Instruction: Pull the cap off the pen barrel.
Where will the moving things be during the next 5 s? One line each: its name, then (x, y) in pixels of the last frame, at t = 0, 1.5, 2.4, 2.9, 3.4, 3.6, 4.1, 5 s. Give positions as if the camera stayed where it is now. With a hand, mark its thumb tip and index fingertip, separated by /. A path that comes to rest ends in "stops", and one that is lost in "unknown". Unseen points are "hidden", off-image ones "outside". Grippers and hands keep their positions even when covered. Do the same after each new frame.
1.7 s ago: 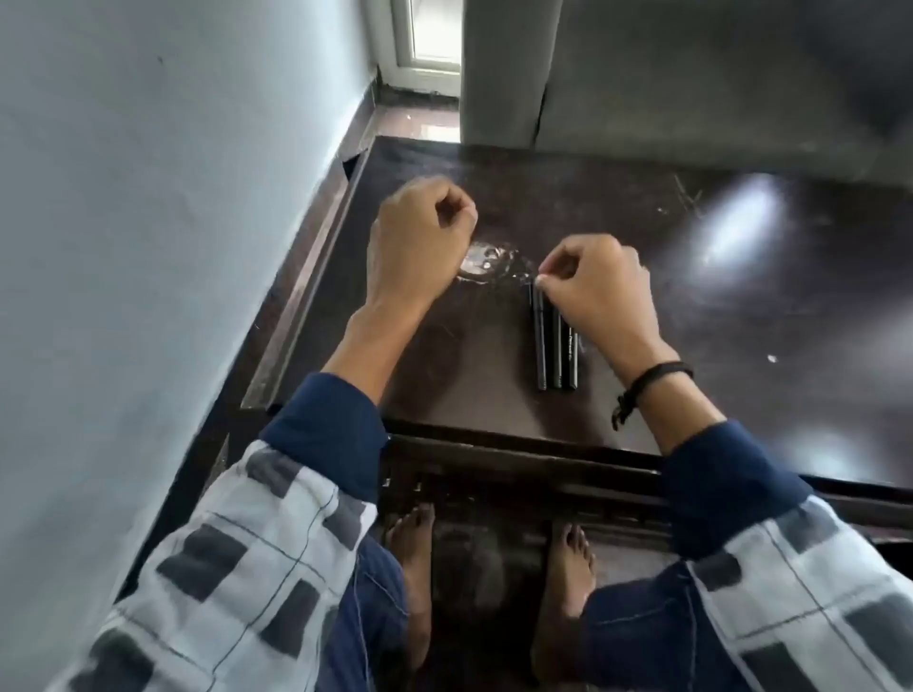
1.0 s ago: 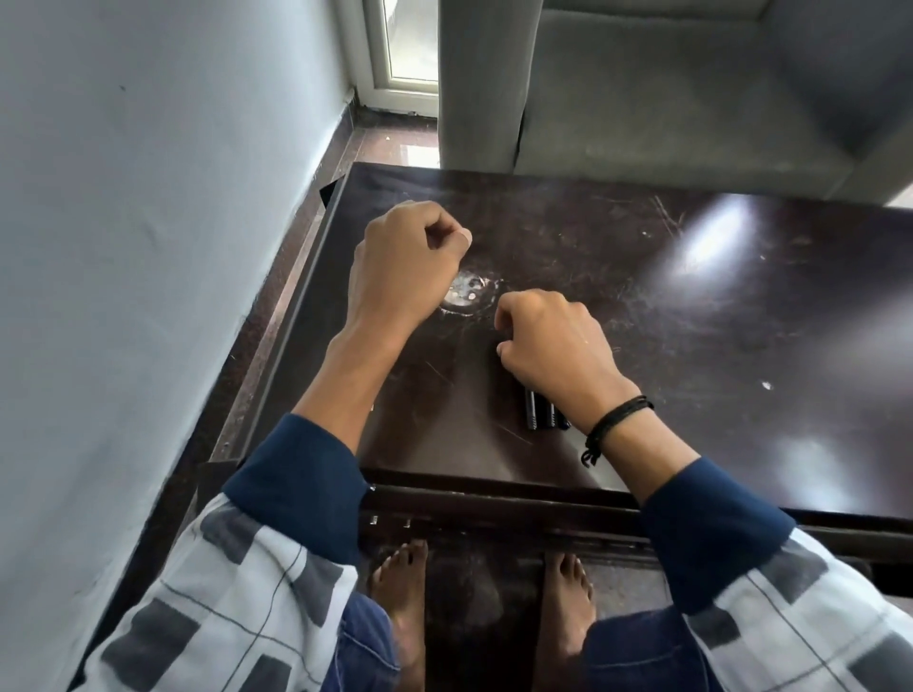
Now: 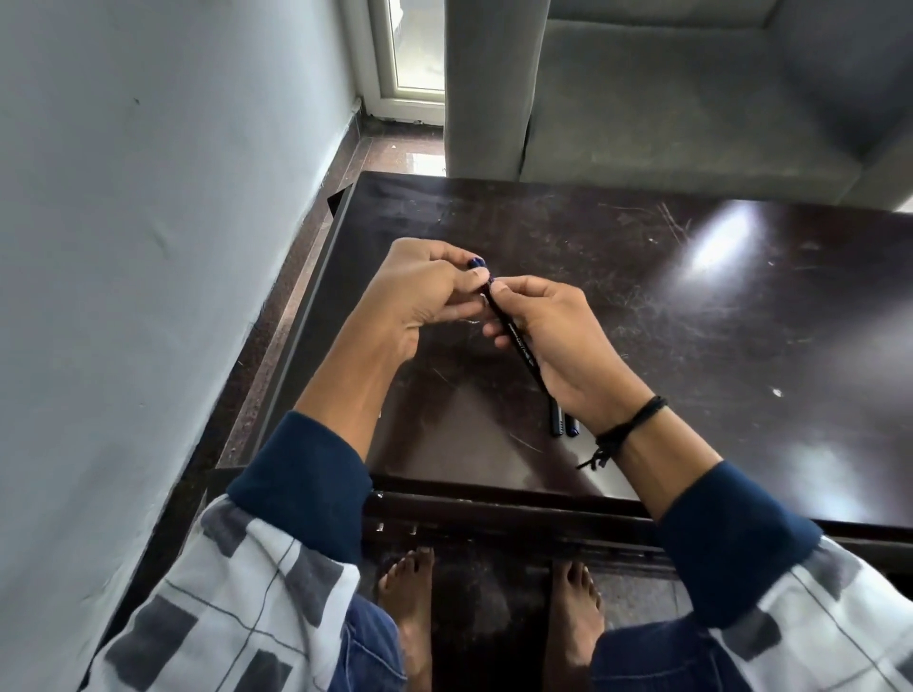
black pen barrel: (525, 354) (554, 349) (487, 335) (478, 338) (490, 296) (491, 291) (453, 226) (447, 244)
black pen cap: (479, 273) (458, 317) (448, 359) stops
black and blue pen grip section: hidden (537, 280) (531, 280) (531, 284) (524, 278) (515, 284) (494, 273) (499, 274)
left hand: (482, 280)/(483, 272) (462, 300)/(471, 277) (522, 315)/(513, 307) (507, 307)/(517, 305) (503, 288)/(505, 297) (491, 298)/(488, 291) (478, 261)/(483, 243) (482, 269)/(482, 259)
right hand: (493, 292)/(483, 292) (536, 285)/(519, 281) (527, 261)/(531, 276) (526, 274)/(519, 285) (514, 280)/(506, 283) (502, 294)/(496, 287) (497, 289)/(500, 279) (508, 278)/(511, 285)

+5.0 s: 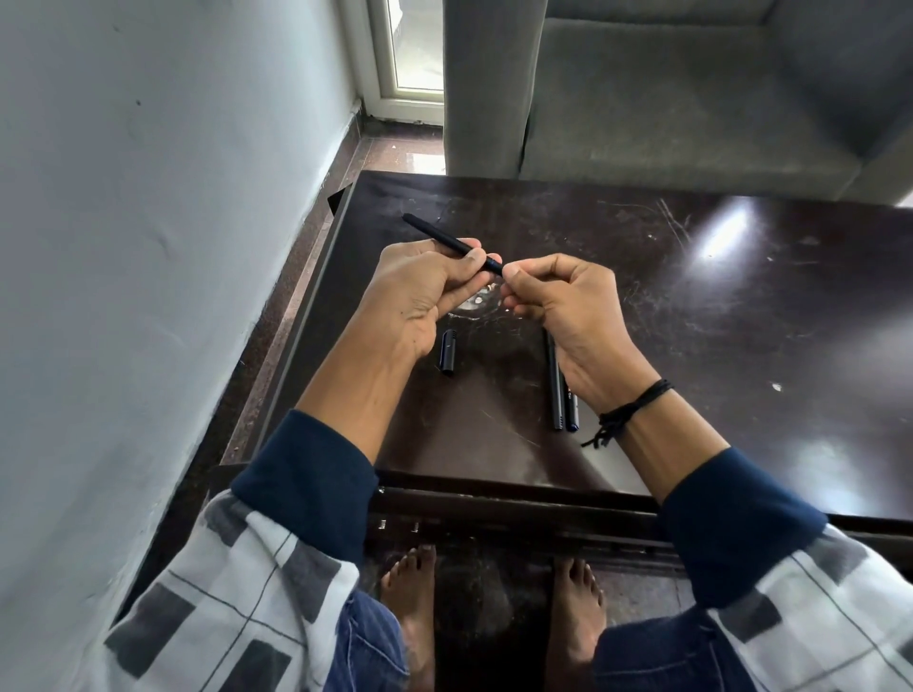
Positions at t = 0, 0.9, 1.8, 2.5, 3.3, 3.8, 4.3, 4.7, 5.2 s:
right hand: (506, 274)/(510, 280) (504, 261)/(509, 272) (506, 258)/(504, 276) (500, 259)/(504, 269) (497, 260)/(503, 279) (498, 267)/(509, 275) (499, 258)/(510, 266) stops

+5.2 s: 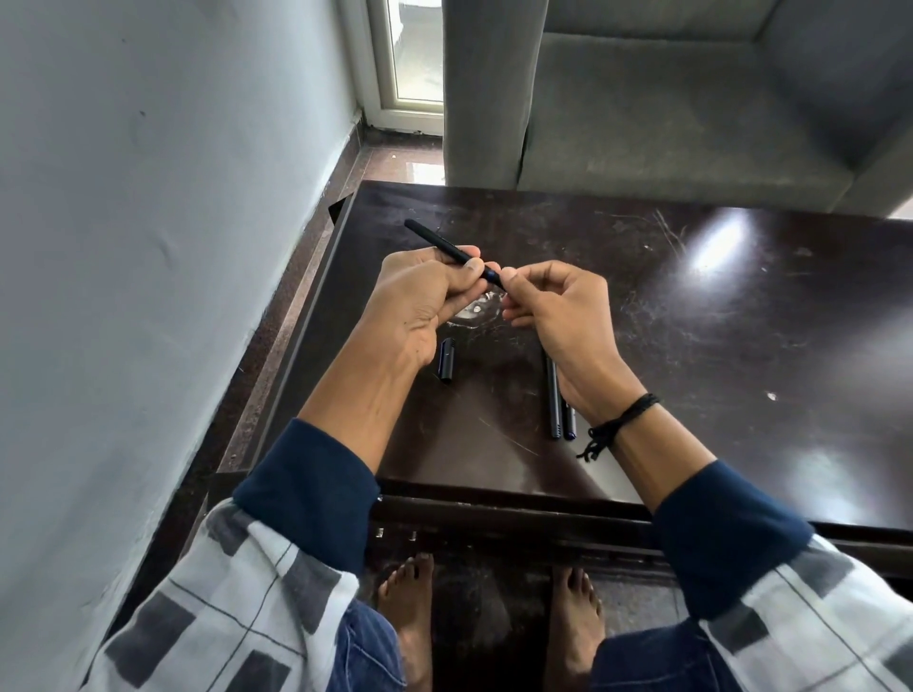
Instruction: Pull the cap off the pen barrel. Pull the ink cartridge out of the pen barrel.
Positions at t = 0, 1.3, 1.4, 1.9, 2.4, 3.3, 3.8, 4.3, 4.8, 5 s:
black pen barrel: (444, 245) (444, 244) (442, 244) (442, 244) (394, 228) (422, 249) (411, 240) (418, 233) stops
black and blue pen grip section: (495, 280) (494, 280) (492, 277) (491, 279) (501, 295) (499, 363) stops
blue ink cartridge: hidden hidden hidden hidden (459, 270) (486, 269) (523, 241) (588, 295) (595, 371) (578, 374)
left hand: (477, 276)/(480, 261) (477, 275)/(479, 262) (476, 277)/(479, 261) (474, 274)/(478, 259) (429, 254)/(433, 234) (460, 265)/(461, 248) (454, 256)/(452, 244) (455, 257)/(456, 240) (454, 255)/(454, 237) (448, 254)/(449, 236)
right hand: (504, 269)/(506, 285) (503, 271)/(505, 284) (498, 283)/(508, 284) (500, 284)/(502, 284) (502, 307)/(498, 295) (497, 285)/(503, 268) (559, 240)/(562, 246) (581, 267)/(584, 274) (585, 339)/(595, 345) (583, 348)/(594, 355)

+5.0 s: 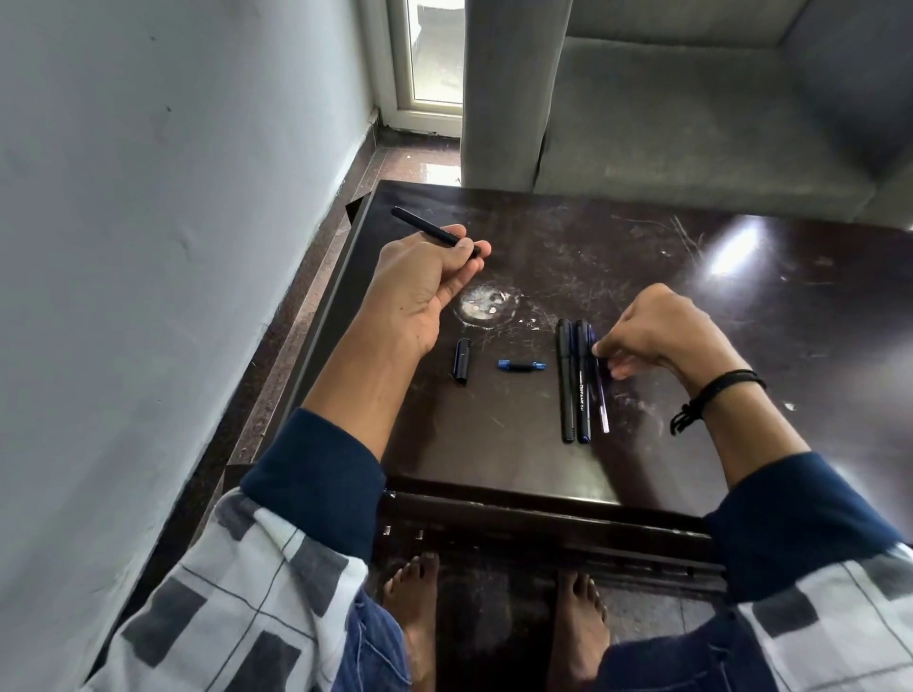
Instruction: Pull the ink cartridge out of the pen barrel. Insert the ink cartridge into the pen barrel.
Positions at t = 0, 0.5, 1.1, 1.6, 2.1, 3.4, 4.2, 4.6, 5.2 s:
black pen barrel: (434, 231) (383, 217) (367, 207) (377, 204) (381, 205) (391, 211) (389, 215) (419, 225) (398, 218)
blue ink cartridge: (598, 378) (585, 373) (559, 362) stops
blue ink cartridge: hidden (399, 366) (399, 366) (399, 366) (418, 385) (469, 265) (464, 264) (467, 263) (456, 259)
left hand: (467, 256)/(469, 238) (420, 240)/(422, 227) (405, 229)/(406, 218) (416, 229)/(416, 216) (420, 230)/(420, 216) (426, 241)/(428, 224) (426, 243)/(426, 230) (449, 256)/(453, 243) (440, 244)/(439, 240)
right hand: (598, 353)/(609, 360) (499, 332)/(498, 338) (411, 356)/(391, 354) (418, 363)/(383, 359) (422, 364)/(402, 369) (485, 276)/(475, 271) (461, 272)/(467, 264) (461, 271)/(465, 261) (468, 277)/(470, 266)

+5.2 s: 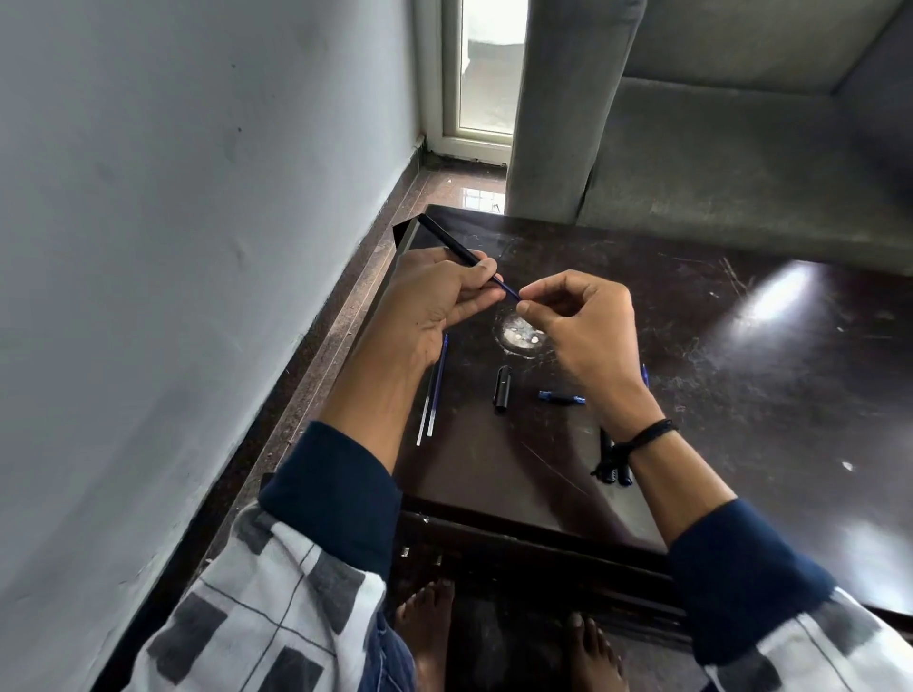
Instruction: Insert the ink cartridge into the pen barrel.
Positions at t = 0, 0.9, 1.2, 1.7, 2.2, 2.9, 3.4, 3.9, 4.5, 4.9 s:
black pen barrel: (454, 245) (456, 251) (459, 250) (458, 251) (455, 248) (481, 260) stops
black and blue pen grip section: (562, 398) (562, 398) (562, 398) (538, 330) (540, 322) (532, 303) (530, 300) (531, 298) (537, 296) (536, 290)
left hand: (492, 273)/(491, 269) (495, 279)/(493, 272) (496, 282)/(494, 274) (492, 281)/(493, 272) (490, 281)/(492, 271) (515, 291)/(517, 281) (521, 288)/(519, 283) (518, 288)/(517, 281) (514, 286)/(514, 276) (515, 285)/(516, 274)
right hand: (518, 307)/(521, 297) (530, 321)/(538, 294) (549, 385)/(553, 365) (536, 344)/(536, 338) (545, 330)/(537, 324) (531, 312)/(539, 301) (531, 305)/(536, 296) (525, 309)/(535, 295) (519, 308)/(538, 290) (523, 298)/(535, 293)

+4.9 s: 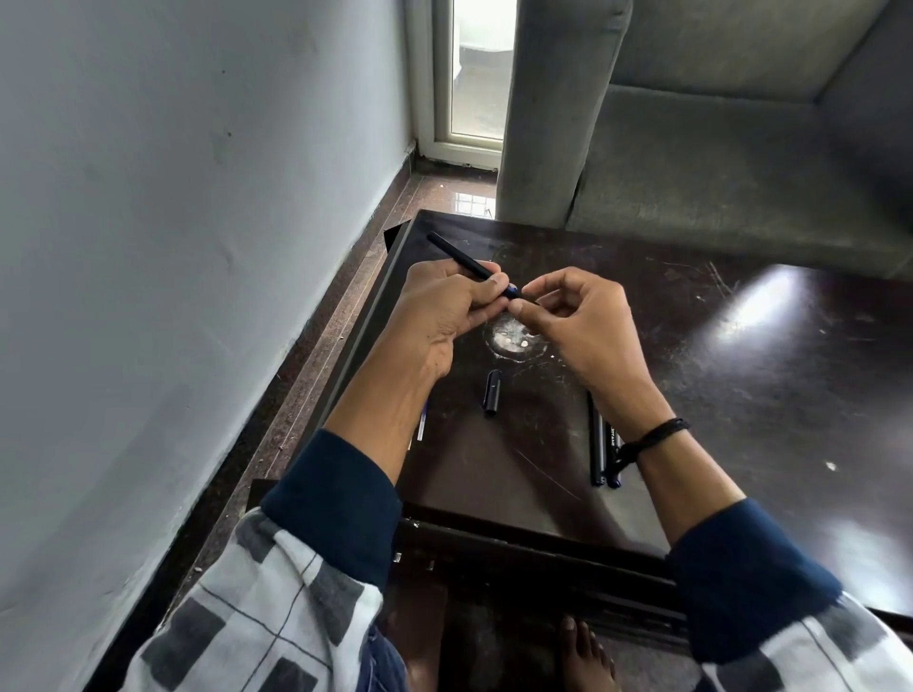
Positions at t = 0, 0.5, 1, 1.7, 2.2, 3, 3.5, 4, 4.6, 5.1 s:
right hand: (511, 302)/(524, 297) (518, 298)/(523, 306) (520, 280)/(522, 299) (522, 287)/(525, 305) (514, 281)/(525, 296) (510, 285)/(521, 303) (505, 295)/(526, 295) (511, 299)/(527, 299) (519, 282)/(524, 305) (515, 283)/(522, 305)

